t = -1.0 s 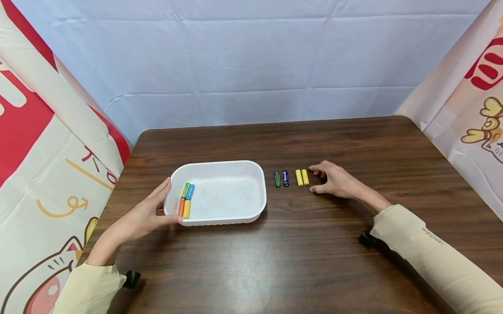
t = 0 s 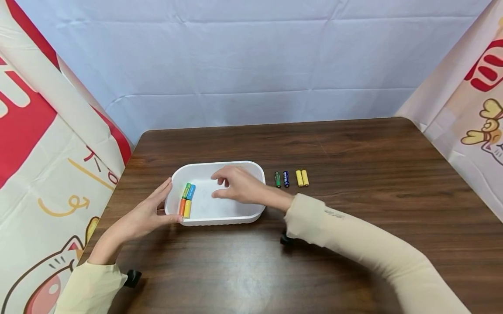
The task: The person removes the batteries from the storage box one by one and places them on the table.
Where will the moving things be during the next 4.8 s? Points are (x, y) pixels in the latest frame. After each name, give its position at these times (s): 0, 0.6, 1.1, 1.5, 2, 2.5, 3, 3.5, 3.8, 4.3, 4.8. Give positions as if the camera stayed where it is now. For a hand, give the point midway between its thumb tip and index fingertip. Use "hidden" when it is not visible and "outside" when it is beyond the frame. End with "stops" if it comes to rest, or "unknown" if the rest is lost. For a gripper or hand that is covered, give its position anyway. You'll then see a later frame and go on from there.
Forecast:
yellow battery: (188, 209) (188, 209) (188, 209) (187, 208) (188, 208) (190, 206) (198, 192) (262, 152) (300, 150) (316, 173) (314, 178)
right hand: (218, 188) (196, 208) (197, 212) (196, 213) (195, 213) (197, 214) (205, 199) (267, 158) (305, 156) (320, 173) (319, 177)

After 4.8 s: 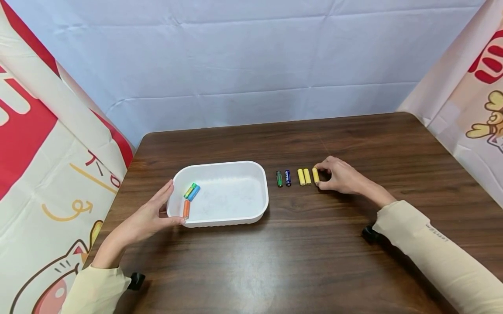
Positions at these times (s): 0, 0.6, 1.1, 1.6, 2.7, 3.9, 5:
light blue battery: (194, 193) (194, 193) (194, 193) (194, 193) (194, 193) (193, 192) (194, 181)
right hand: (322, 176) (321, 175) (321, 170) (263, 164) (212, 196) (200, 199) (202, 188)

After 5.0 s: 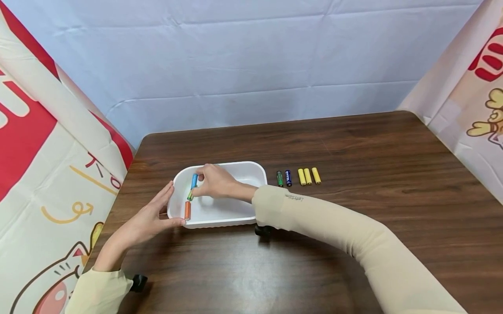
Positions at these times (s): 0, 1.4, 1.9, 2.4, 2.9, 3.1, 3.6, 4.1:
light blue battery: (194, 181) (326, 168) (325, 174) stops
right hand: (202, 189) (332, 169) (331, 173) (331, 174) (331, 174) (331, 173) (328, 171) (263, 174)

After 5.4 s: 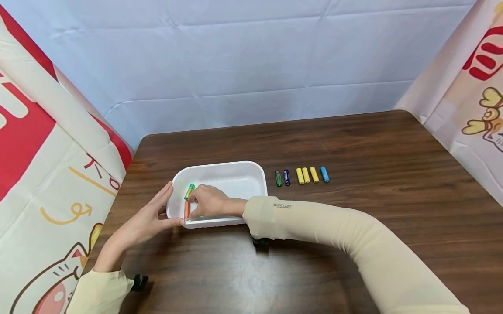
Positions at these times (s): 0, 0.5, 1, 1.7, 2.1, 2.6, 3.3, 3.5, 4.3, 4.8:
orange battery: (187, 210) (186, 210) (184, 209) (189, 207) (201, 191) (258, 156) (336, 157) (339, 164) (335, 173) (335, 173)
right hand: (198, 213) (192, 216) (191, 214) (197, 215) (210, 198) (267, 164) (341, 160) (345, 166) (340, 174) (340, 174)

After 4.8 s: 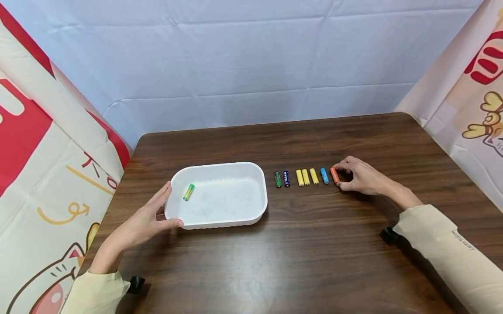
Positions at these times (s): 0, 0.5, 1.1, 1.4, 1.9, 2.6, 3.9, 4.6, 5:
green and yellow battery: (189, 192) (189, 192) (189, 192) (189, 192) (189, 192) (189, 192) (184, 197) (202, 172) (272, 136)
right hand: (340, 176) (341, 175) (342, 174) (327, 160) (237, 171) (207, 196) (194, 202) (210, 178) (277, 141)

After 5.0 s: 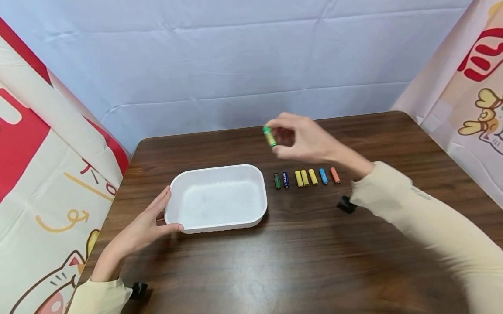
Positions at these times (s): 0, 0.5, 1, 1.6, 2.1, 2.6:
green and yellow battery: (270, 137) (342, 145) (349, 169) (345, 175) stops
right hand: (275, 142) (348, 147) (355, 169) (351, 175) stops

